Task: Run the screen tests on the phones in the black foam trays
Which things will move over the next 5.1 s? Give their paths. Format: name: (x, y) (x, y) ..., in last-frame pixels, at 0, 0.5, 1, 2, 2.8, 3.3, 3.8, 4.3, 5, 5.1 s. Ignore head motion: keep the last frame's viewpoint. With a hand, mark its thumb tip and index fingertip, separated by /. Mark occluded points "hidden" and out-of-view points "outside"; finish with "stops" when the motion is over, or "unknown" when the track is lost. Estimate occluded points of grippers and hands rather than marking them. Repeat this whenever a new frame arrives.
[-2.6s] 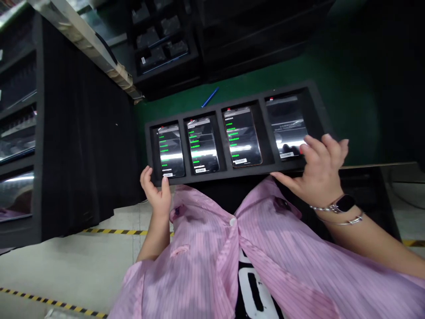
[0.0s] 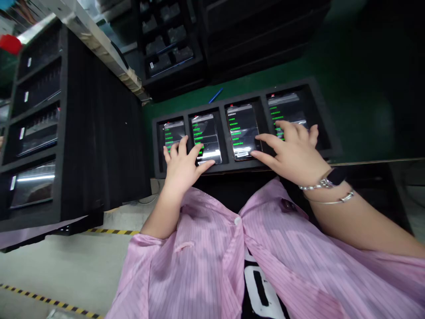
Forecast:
left hand: (212, 162)/(201, 145) (209, 153)/(197, 136) (208, 152)/(197, 136) (175, 134)/(162, 117) (217, 98)/(207, 105) (164, 147)/(159, 138) (170, 155)/(162, 146) (170, 159)/(163, 150) (163, 169)/(150, 156) (163, 169)/(143, 153)
right hand: (251, 152)/(256, 139) (244, 149)/(246, 128) (236, 156)/(239, 134) (298, 108)/(301, 89) (223, 90)/(229, 97) (334, 116)/(316, 114) (273, 146)/(263, 146) (213, 162)/(207, 153) (312, 145)/(329, 127) unknown

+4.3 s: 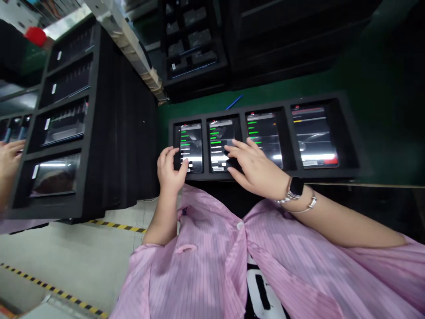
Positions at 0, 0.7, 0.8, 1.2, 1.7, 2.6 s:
left hand: (185, 159)/(179, 149) (178, 170)/(166, 154) (179, 170)/(160, 151) (182, 171)/(165, 150) (209, 180)/(199, 159) (221, 165)/(212, 148)
right hand: (232, 168)/(226, 158) (339, 161)/(360, 142) unknown

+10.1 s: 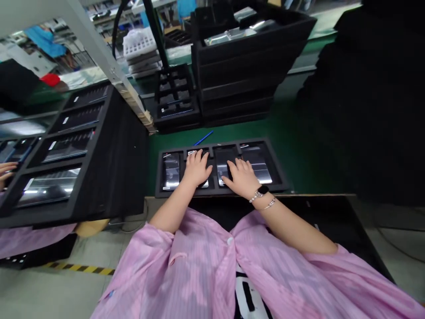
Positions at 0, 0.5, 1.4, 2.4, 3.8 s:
left hand: (210, 165)/(208, 151) (207, 164)/(211, 151) (195, 182)/(193, 177) (195, 180)/(191, 170) (195, 180)/(190, 167)
right hand: (225, 175)/(229, 160) (227, 177)/(228, 166) (236, 177)/(237, 175) (228, 182)/(227, 171) (236, 179)/(235, 168)

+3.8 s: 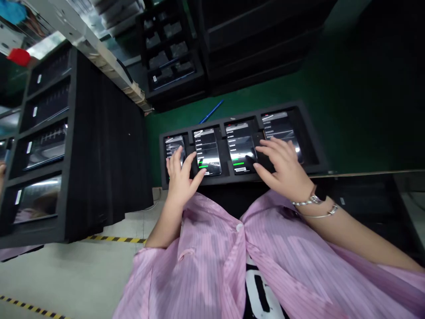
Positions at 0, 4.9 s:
left hand: (204, 168)/(195, 153) (179, 156)/(160, 136)

